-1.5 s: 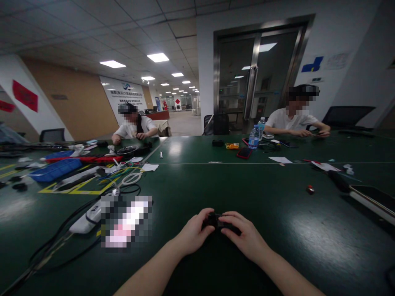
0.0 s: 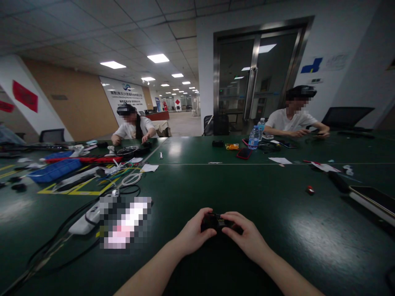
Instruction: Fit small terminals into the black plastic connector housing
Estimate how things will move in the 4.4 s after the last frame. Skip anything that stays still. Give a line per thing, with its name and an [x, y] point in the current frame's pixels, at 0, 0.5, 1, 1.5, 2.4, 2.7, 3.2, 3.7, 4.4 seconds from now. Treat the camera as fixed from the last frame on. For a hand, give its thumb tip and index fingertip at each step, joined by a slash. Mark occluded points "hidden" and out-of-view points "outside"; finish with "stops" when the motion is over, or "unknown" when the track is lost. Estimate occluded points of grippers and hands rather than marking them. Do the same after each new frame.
small metal terminal: [221, 223] [220, 225] [221, 227] [221, 227] [237, 206] [243, 201] [246, 200] [245, 199] [236, 205]
right hand: [225, 229]/[219, 217] [224, 231]/[218, 221] [223, 235]/[219, 225] [224, 234]/[219, 227] [238, 211]/[235, 202] [246, 204]/[244, 196] [250, 200]/[249, 195] [248, 200]/[246, 196] [238, 210]/[236, 201]

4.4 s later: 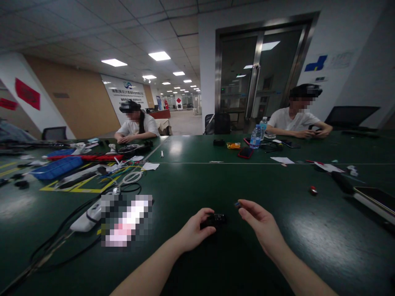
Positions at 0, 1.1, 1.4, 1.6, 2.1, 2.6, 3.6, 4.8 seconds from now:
small metal terminal: [238, 205] [221, 228] [220, 228] [221, 227] [221, 226] stops
right hand: [240, 209]/[238, 201] [223, 235]/[218, 227] [225, 237]/[217, 222] [225, 235]/[218, 220] [227, 233]/[221, 216] [228, 233]/[222, 213] [229, 232]/[223, 216] [228, 230]/[222, 218]

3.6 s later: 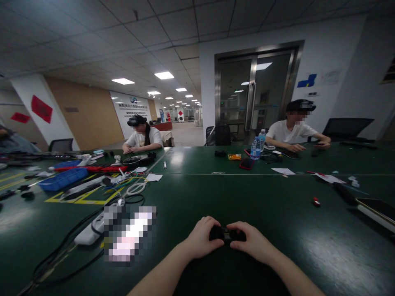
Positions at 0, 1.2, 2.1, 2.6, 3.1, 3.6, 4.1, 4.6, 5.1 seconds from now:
small metal terminal: [226, 236] [224, 237] [224, 237] [224, 237] [225, 238] [224, 238] [225, 234] [233, 222] [242, 211]
right hand: [232, 246]/[225, 229] [231, 244]/[224, 230] [230, 244]/[224, 230] [230, 246]/[223, 232] [229, 245]/[223, 235] [226, 245]/[222, 238] [227, 242]/[224, 235] [234, 225]/[231, 215] [242, 215]/[241, 209]

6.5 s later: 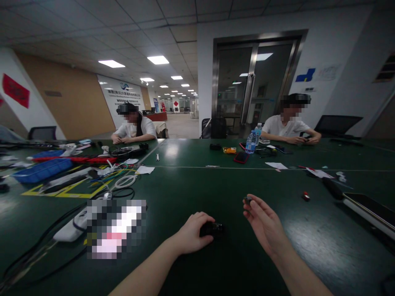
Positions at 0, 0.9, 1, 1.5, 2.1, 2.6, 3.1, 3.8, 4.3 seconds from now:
small metal terminal: [247, 201] [239, 204] [237, 206] [221, 222] [217, 232] [217, 235] hidden hidden [216, 234]
right hand: [251, 202]/[249, 196] [241, 208]/[241, 200] [240, 209]/[238, 202] [224, 227]/[221, 219] [220, 238]/[214, 229] [220, 240]/[215, 234] [218, 235]/[214, 233] stops

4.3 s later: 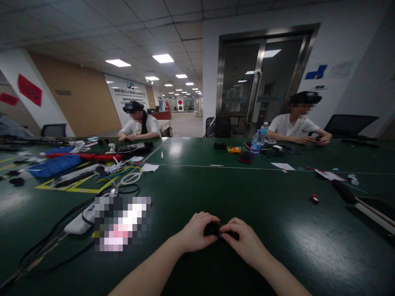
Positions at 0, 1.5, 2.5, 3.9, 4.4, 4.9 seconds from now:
right hand: [224, 235]/[218, 232] [226, 240]/[221, 220] [226, 238]/[221, 224] stops

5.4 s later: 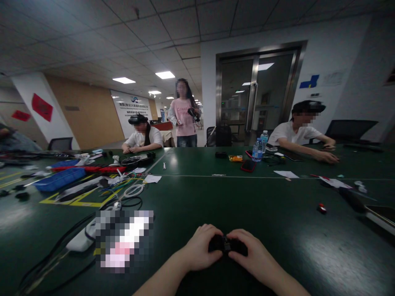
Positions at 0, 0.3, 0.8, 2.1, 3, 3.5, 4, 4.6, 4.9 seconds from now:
small metal terminal: [227, 246] [227, 246] [227, 246] [227, 247] [235, 230] [246, 219] [253, 218] [257, 215] [259, 214]
right hand: [232, 254]/[226, 239] [233, 254]/[226, 242] [231, 254]/[225, 246] [231, 253]/[225, 247] [236, 235]/[232, 225] [248, 225]/[245, 215] [255, 222]/[252, 214] [261, 219]/[257, 208] [260, 219]/[261, 209]

